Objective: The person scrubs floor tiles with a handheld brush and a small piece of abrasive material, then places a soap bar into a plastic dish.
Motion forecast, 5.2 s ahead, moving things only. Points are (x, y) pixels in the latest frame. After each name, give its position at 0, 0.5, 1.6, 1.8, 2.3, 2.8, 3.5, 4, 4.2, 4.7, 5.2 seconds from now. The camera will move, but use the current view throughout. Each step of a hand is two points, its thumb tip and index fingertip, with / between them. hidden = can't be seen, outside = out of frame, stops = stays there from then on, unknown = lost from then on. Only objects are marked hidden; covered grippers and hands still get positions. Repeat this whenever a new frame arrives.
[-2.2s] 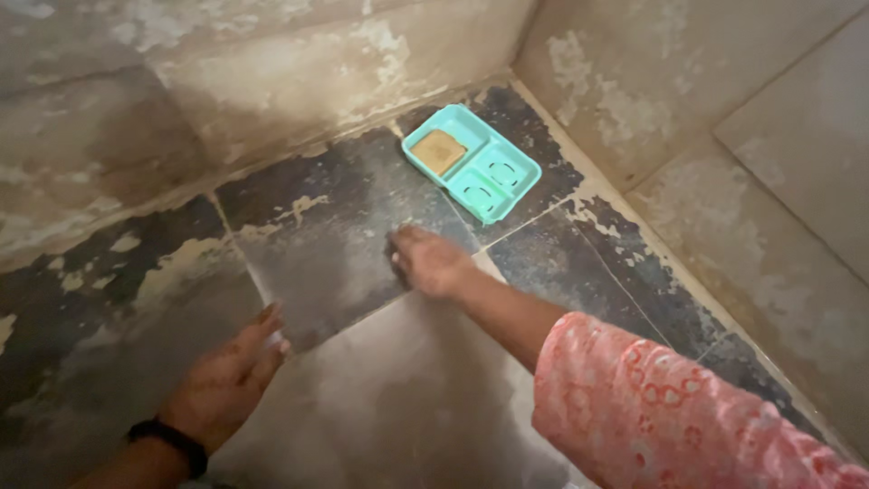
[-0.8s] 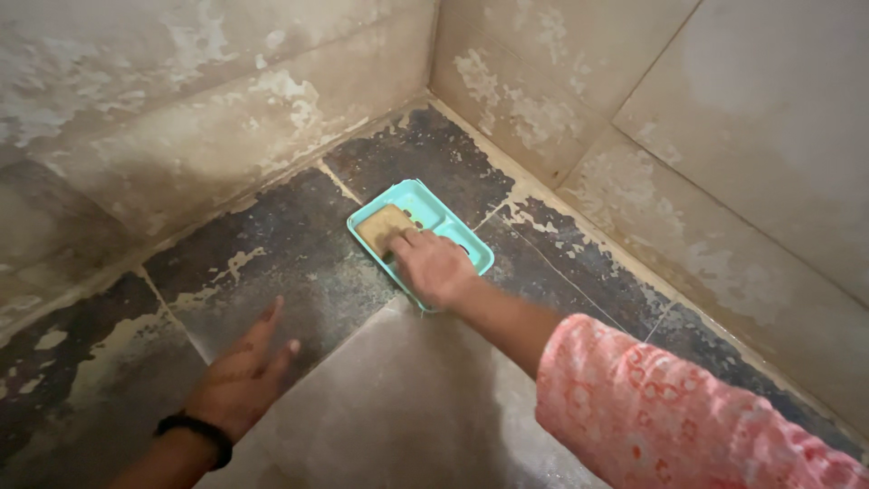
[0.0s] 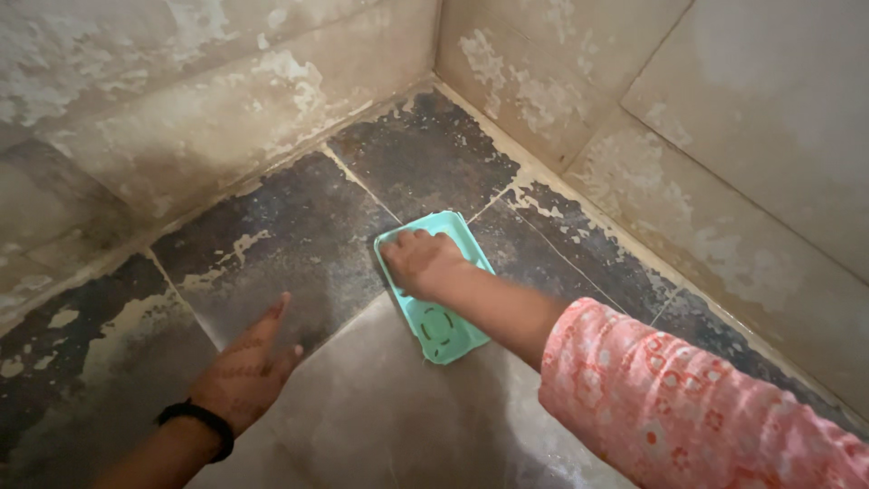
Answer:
turquoise plastic soap dish: (437, 287) (431, 286) (453, 262) (453, 262) (453, 262) (453, 262) (453, 262) (452, 240) stops
tan soap bar: (395, 253) (397, 257) (322, 318) (301, 317) (248, 312) (278, 276) (308, 259) (354, 241) (350, 243) (320, 271) (293, 298)
left hand: (298, 350)/(280, 294) (289, 360)/(272, 297) (271, 251)/(292, 263) (280, 279)/(290, 272) (250, 458)/(222, 423) (254, 441)/(247, 387) (272, 399)/(268, 335) (267, 400)/(265, 336) (268, 399)/(264, 335) (284, 392)/(284, 329) (292, 395)/(286, 324)
right hand: (405, 278)/(393, 255) (401, 289)/(379, 244) (301, 260)/(277, 311) (263, 286)/(272, 287) (256, 361)/(233, 328) (279, 315)/(266, 278) (299, 297)/(291, 251) (348, 268)/(349, 227) (346, 270)/(349, 230) (321, 313)/(313, 275) (294, 343)/(270, 302)

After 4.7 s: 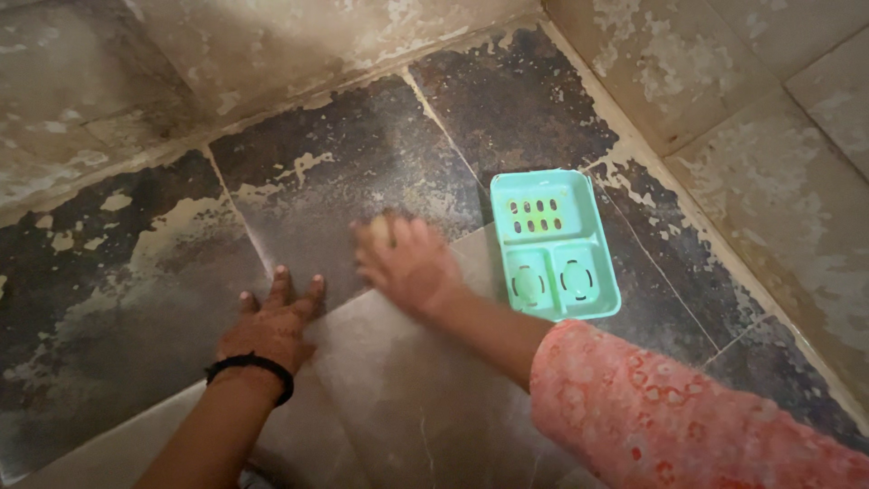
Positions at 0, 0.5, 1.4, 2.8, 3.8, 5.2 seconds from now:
tan soap bar: (380, 234) (349, 264) (446, 203) (396, 187) (377, 144) (259, 164)
left hand: (312, 352)/(321, 281) (320, 356)/(324, 277) (333, 360)/(335, 264) (266, 339)/(270, 254) (290, 351)/(294, 262) (283, 319)/(294, 256)
right hand: (364, 274)/(361, 228) (333, 304)/(315, 254) (421, 230)/(435, 175) (376, 215)/(385, 158) (354, 171)/(370, 105) (264, 197)/(237, 141)

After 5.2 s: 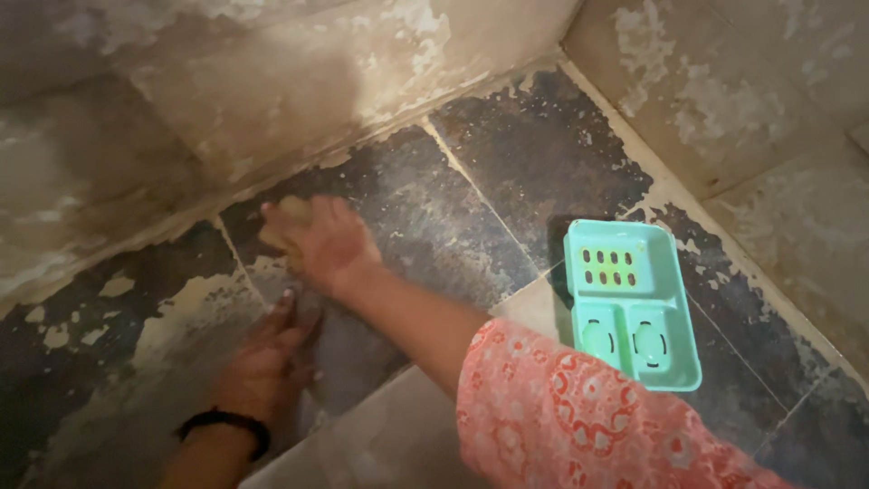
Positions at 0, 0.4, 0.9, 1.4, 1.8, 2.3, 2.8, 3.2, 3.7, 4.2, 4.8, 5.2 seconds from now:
tan soap bar: (285, 223) (288, 204) (265, 230) (262, 302) (296, 268) (293, 273) (275, 288) (210, 369) (192, 399) (185, 389) (121, 425) (107, 467)
left hand: (309, 375)/(318, 310) (254, 408)/(246, 324) (256, 400)/(243, 320) (258, 400)/(218, 321) (262, 414)/(227, 330) (253, 430)/(221, 347) (244, 435)/(213, 358) (221, 454)/(188, 364) outside/(132, 417) outside/(88, 451) outside outside
right hand: (289, 254)/(264, 202) (282, 239)/(276, 179) (256, 264)/(245, 218) (274, 343)/(244, 300) (288, 312)/(276, 260) (290, 307)/(286, 257) (272, 327)/(264, 273) (230, 413)/(176, 363) (215, 441)/(154, 400) (197, 432)/(145, 383) (131, 471)/(81, 421) outside/(66, 481)

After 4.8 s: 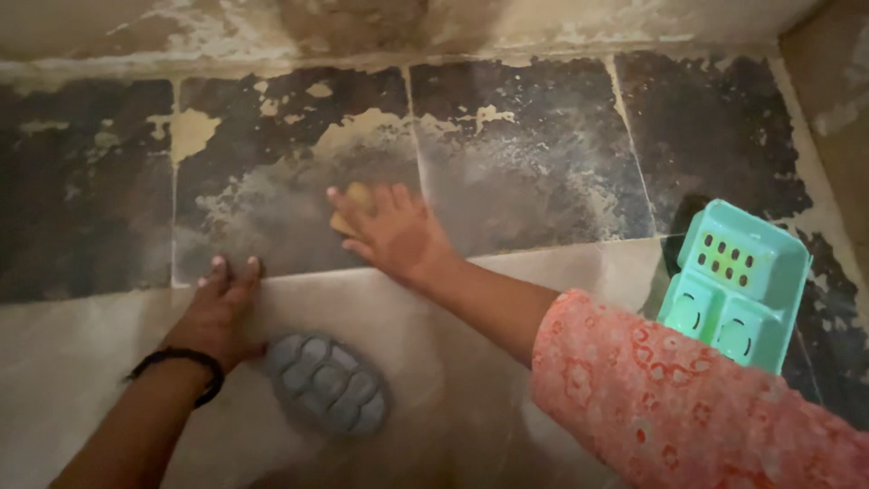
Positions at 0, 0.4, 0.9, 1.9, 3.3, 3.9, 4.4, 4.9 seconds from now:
tan soap bar: (353, 209) (333, 236) (324, 262) (291, 217) (208, 273) (202, 242) (203, 238) (230, 186)
left hand: (265, 353)/(256, 259) (256, 358)/(249, 272) (263, 362)/(261, 271) (259, 362)/(215, 281) (220, 382)/(190, 291) (222, 378)/(196, 286) (225, 370)/(194, 279) (224, 355)/(199, 257)
right hand: (348, 248)/(332, 193) (350, 276)/(309, 232) (338, 306)/(297, 256) (295, 260)/(266, 203) (220, 316)/(173, 266) (210, 286)/(171, 232) (217, 276)/(169, 225) (234, 221)/(206, 166)

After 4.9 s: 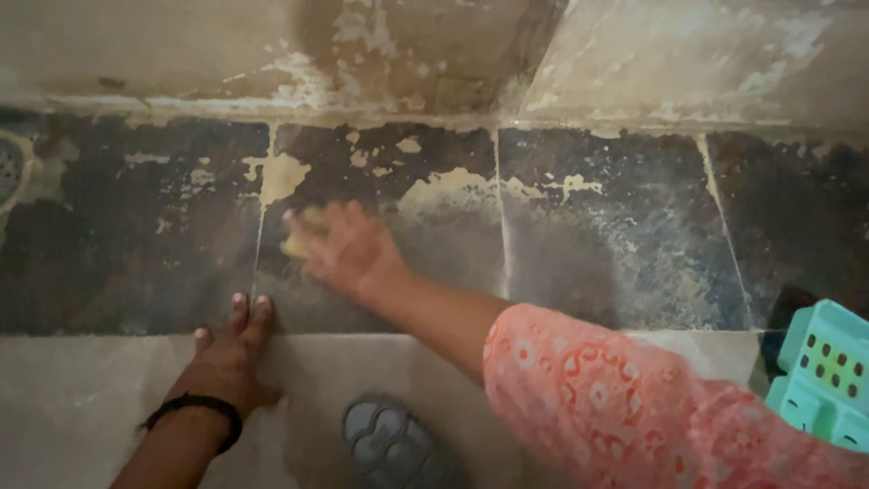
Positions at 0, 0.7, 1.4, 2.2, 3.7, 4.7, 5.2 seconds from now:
tan soap bar: (304, 235) (296, 225) (331, 245) (443, 225) (479, 267) (430, 274) (401, 292)
left hand: (279, 403)/(264, 299) (288, 395)/(272, 293) (286, 385)/(273, 286) (283, 377)/(272, 281) (281, 345)/(319, 302) (390, 329)/(366, 289) (425, 272)/(396, 248)
right hand: (303, 269)/(285, 215) (302, 263)/(277, 214) (338, 281)/(312, 236) (447, 259)/(440, 209) (478, 305)/(470, 240) (422, 300)/(422, 267) (432, 279)/(410, 277)

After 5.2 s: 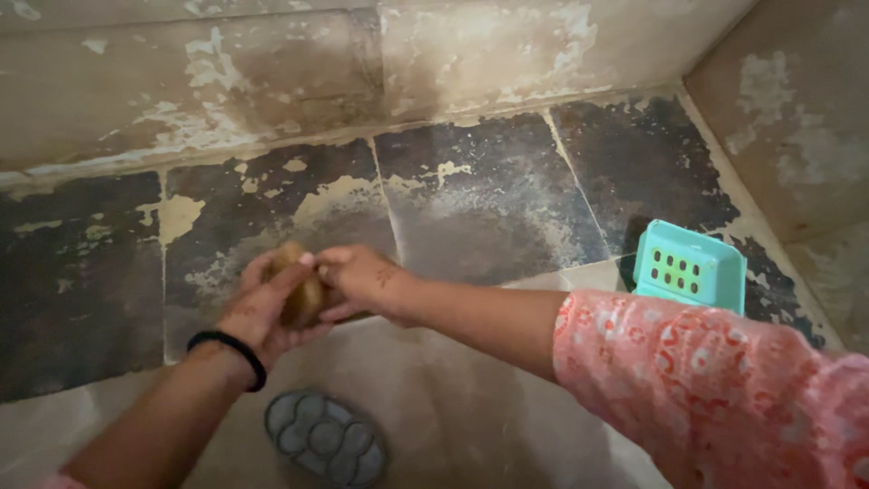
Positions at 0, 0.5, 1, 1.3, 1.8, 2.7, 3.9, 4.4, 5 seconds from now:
tan soap bar: (296, 285) (202, 301) (260, 330) (199, 302) (166, 307) (169, 311) (183, 217) (164, 197) (157, 230)
left hand: (308, 259)/(288, 251) (224, 337)/(215, 271) (275, 356)/(271, 306) (230, 323)/(203, 276) (186, 332)/(165, 283) (186, 337)/(171, 288) (201, 243)/(188, 201) (188, 213)/(175, 177) (181, 249)/(168, 213)
right hand: (320, 267)/(304, 272) (311, 258)/(312, 267) (318, 336)/(304, 291) (258, 339)/(245, 284) (234, 347)/(212, 308) (224, 342)/(206, 307) (234, 307)/(220, 273) (232, 305)/(219, 274) (221, 318)/(206, 287)

